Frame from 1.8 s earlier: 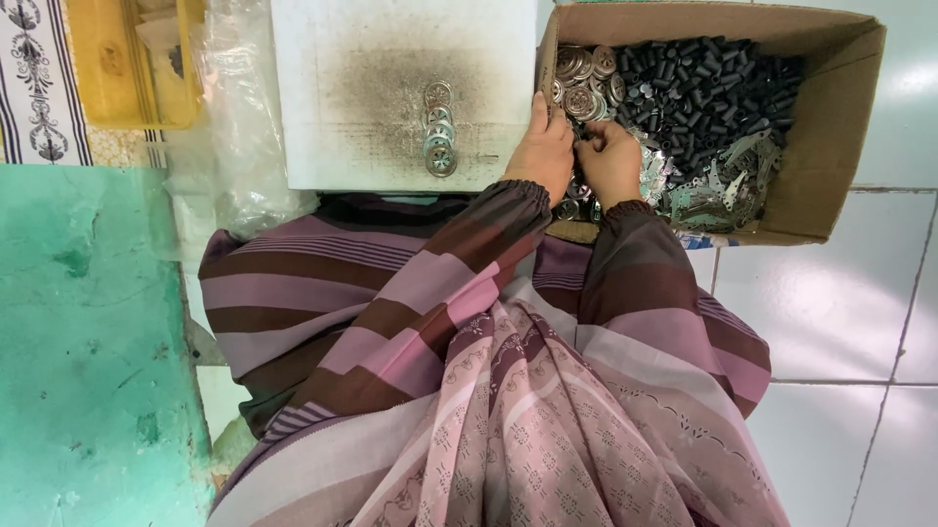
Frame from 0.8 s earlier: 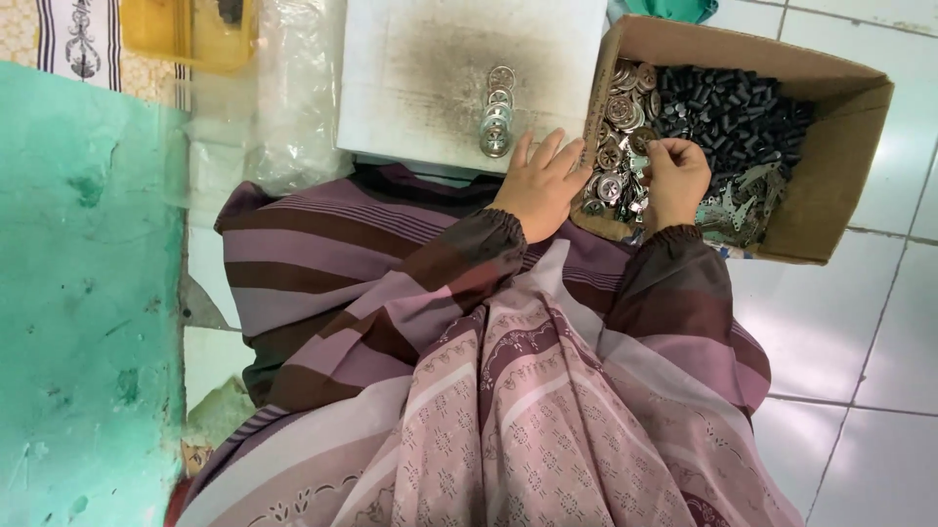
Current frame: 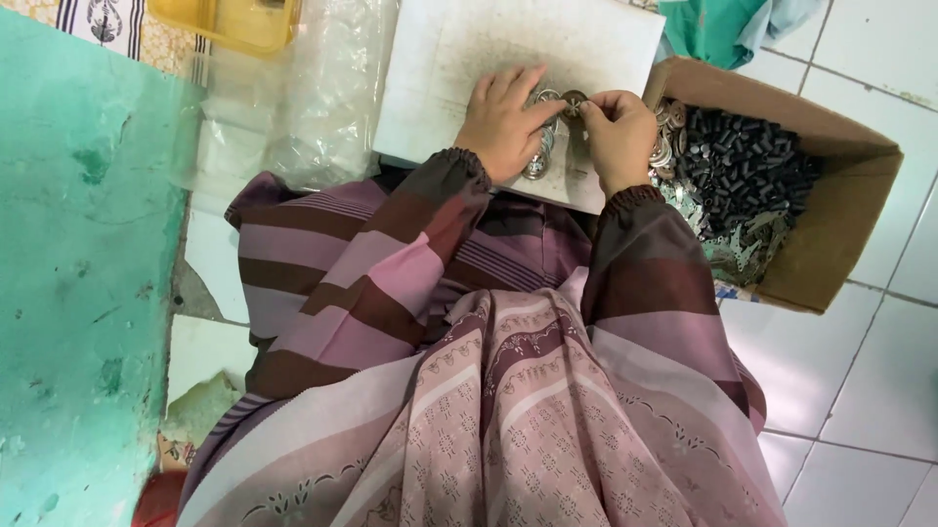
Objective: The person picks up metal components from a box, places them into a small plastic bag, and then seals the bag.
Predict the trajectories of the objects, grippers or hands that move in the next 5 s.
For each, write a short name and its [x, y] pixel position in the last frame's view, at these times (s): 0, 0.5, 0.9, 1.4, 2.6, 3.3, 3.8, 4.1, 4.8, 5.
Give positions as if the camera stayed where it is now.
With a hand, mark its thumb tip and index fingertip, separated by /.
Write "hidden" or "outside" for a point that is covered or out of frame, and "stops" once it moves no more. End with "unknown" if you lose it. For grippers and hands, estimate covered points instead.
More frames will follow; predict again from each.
round metal disc: hidden hidden hidden [643, 181] [598, 136] [580, 117] [589, 122] stops
left hand: [537, 129]/[560, 99] [552, 133]/[572, 103] [640, 211]/[667, 190] [636, 229]/[631, 212] [553, 149]/[586, 116] [559, 140]/[571, 113] [650, 232]/[668, 219] [638, 248]/[636, 230] [655, 228]/[676, 213] [670, 217]/[675, 184]
right hand: [588, 108]/[589, 108] [603, 111]/[606, 113] [724, 213]/[726, 204] [645, 222]/[651, 203] [589, 153]/[610, 128] [579, 136]/[592, 112] [678, 228]/[682, 214] [643, 224]/[652, 198] [664, 218]/[681, 193] [685, 234]/[713, 202]

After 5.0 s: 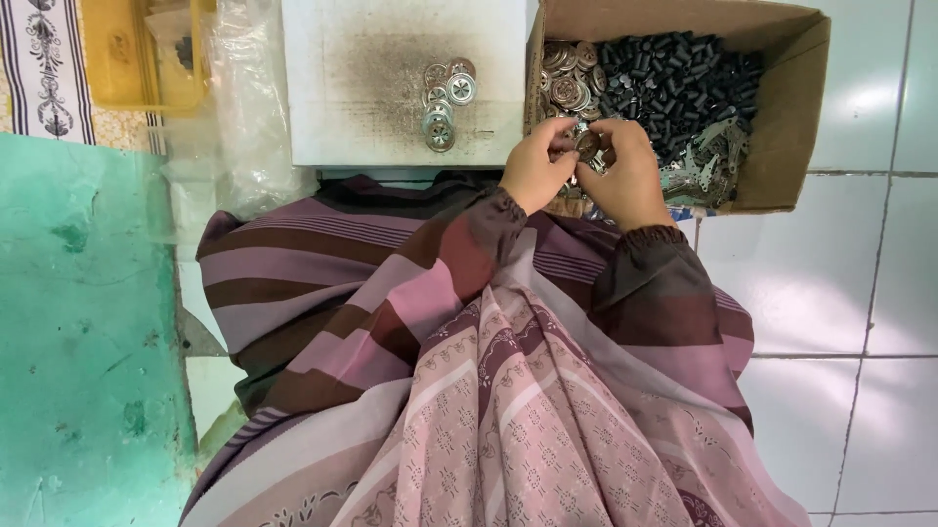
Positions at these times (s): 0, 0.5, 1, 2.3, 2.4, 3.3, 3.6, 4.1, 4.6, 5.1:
round metal disc: hidden hidden hidden hidden hidden [568, 134] [493, 105] [477, 100] stops
left hand: [578, 153]/[575, 121] [562, 159]/[567, 152] [560, 155]/[567, 151] [555, 199]/[553, 192] [557, 200]/[555, 192] [545, 190]/[557, 162] [450, 132]/[450, 104] [448, 127]/[450, 106] [534, 172]/[540, 150] [590, 215]/[578, 182]
right hand: [581, 163]/[595, 123] [585, 156]/[592, 148] [590, 148]/[592, 144] [586, 153]/[580, 142] [576, 162]/[569, 150] [576, 139]/[578, 134] [510, 109]/[512, 103] [484, 98]/[490, 91] [610, 156]/[609, 141] [596, 161]/[596, 138]

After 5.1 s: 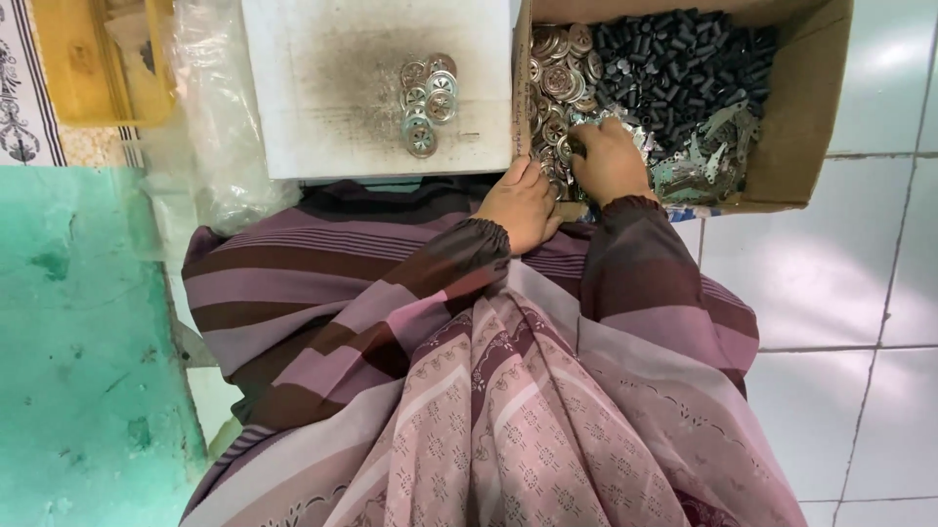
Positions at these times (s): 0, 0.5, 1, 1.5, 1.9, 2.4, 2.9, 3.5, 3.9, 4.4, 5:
round metal disc: hidden [572, 142] [492, 132] [450, 110] [436, 116] stops
round metal disc: hidden hidden hidden hidden hidden hidden hidden hidden [564, 162] [445, 145] [431, 146]
left hand: [569, 217]/[557, 182] [566, 212]/[561, 177] [444, 163]/[446, 136] [423, 150]/[418, 122] [427, 152]/[423, 123] [438, 162]/[442, 133] [558, 189]/[556, 168] [548, 170]/[558, 152] [529, 179]/[542, 164] [423, 192]/[420, 158] [426, 190]/[421, 152]
right hand: [576, 157]/[575, 133] [578, 157]/[584, 151] [503, 139]/[506, 126] [456, 113]/[459, 103] [451, 119]/[452, 103] [601, 164]/[605, 154] [578, 163]/[581, 135] [580, 157]/[580, 144] [576, 170]/[577, 162] [459, 152]/[461, 140] [439, 149]/[446, 131]

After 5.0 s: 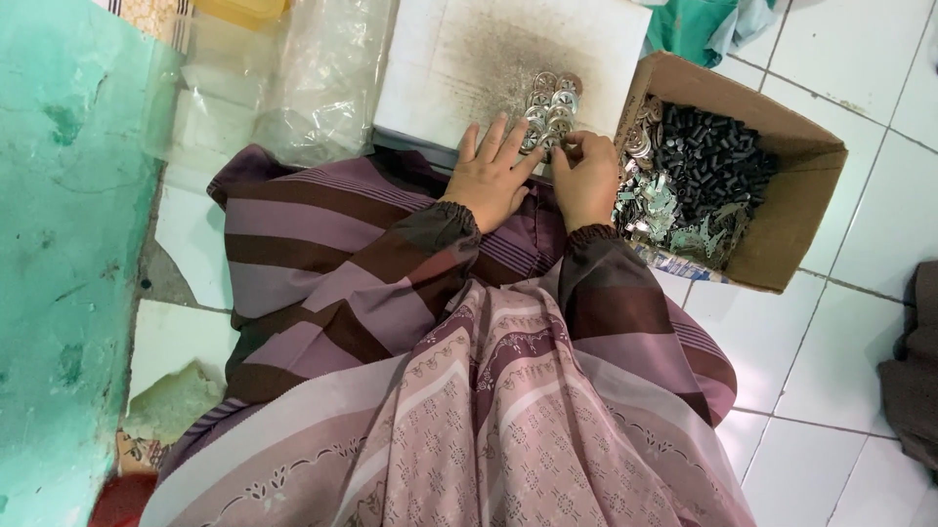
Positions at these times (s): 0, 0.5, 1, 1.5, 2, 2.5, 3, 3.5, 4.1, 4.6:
small clear plastic bag: hidden hidden hidden hidden hidden [476, 141] [592, 243] [574, 264] [572, 263] [565, 261]
left hand: [524, 184]/[539, 148] [533, 204]/[549, 164] [488, 237]/[485, 207] [406, 118]/[411, 119] [343, 60]/[340, 43] [464, 156]/[452, 127] [539, 235]/[545, 233] [531, 254]/[542, 257] [528, 248]/[535, 249] [532, 251]/[537, 250]
right hand: [556, 152]/[568, 139] [559, 177]/[561, 166] [492, 215]/[494, 203] [422, 122]/[417, 113] [370, 27]/[364, 33] [504, 151]/[497, 145] [614, 263]/[642, 261] [605, 277]/[613, 284] [594, 273]/[616, 279] [586, 274]/[597, 273]

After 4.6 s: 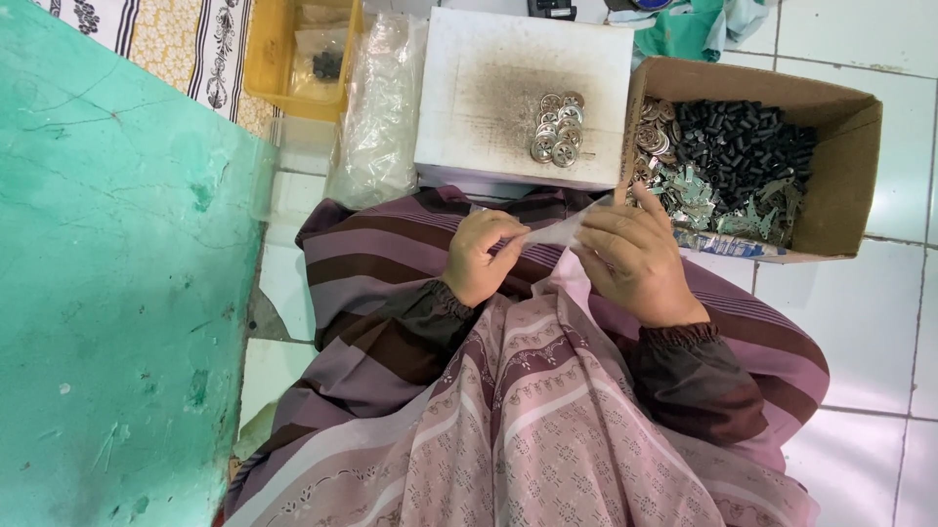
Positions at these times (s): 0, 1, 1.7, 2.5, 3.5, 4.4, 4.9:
small clear plastic bag: [554, 233] [521, 223] [519, 196] stops
left hand: [527, 232]/[529, 229] [532, 232]/[523, 226] [498, 175]/[526, 166] [483, 177]/[514, 158] [475, 171]/[514, 143] [488, 171]/[522, 153] [481, 163]/[526, 133]
right hand: [573, 240]/[580, 234] [527, 251]/[531, 246] [584, 156]/[587, 147] [574, 144]/[579, 133] [557, 153]/[561, 136] [525, 179]/[515, 182] [611, 128]/[612, 118]

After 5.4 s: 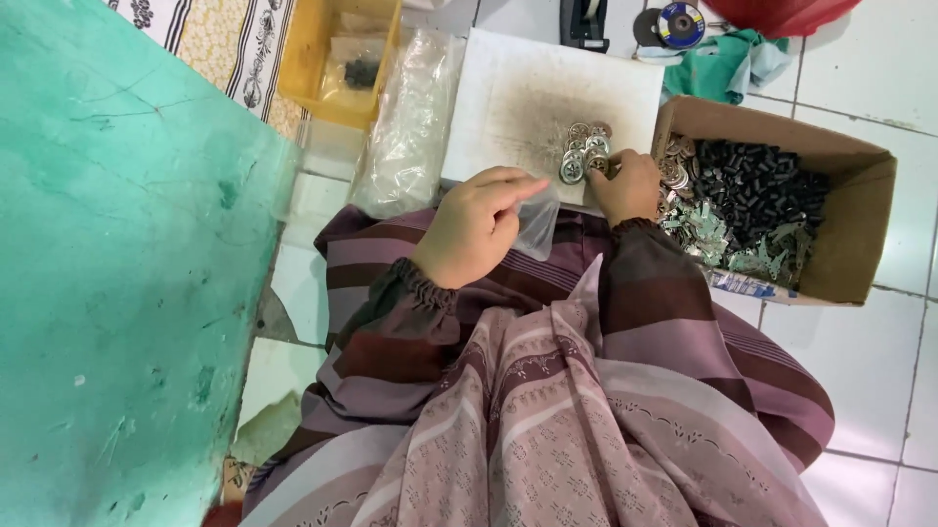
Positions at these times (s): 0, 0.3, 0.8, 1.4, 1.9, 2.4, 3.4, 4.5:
small clear plastic bag: [535, 227] [538, 223] [556, 244] [529, 231] [541, 231] [556, 234] [546, 213] [560, 217]
left hand: [510, 200]/[551, 175] [514, 196]/[549, 173] [524, 209]/[578, 191] [502, 205]/[542, 181] [519, 208]/[558, 184] [533, 210]/[573, 191] [519, 192]/[564, 168] [533, 189]/[580, 166]
right hand: [599, 172]/[615, 163] [615, 157]/[621, 152] [643, 149]/[645, 140] [572, 176]/[579, 157] [593, 168]/[595, 158] [599, 201]/[603, 195] [596, 161]/[609, 152] [580, 168]/[588, 161]

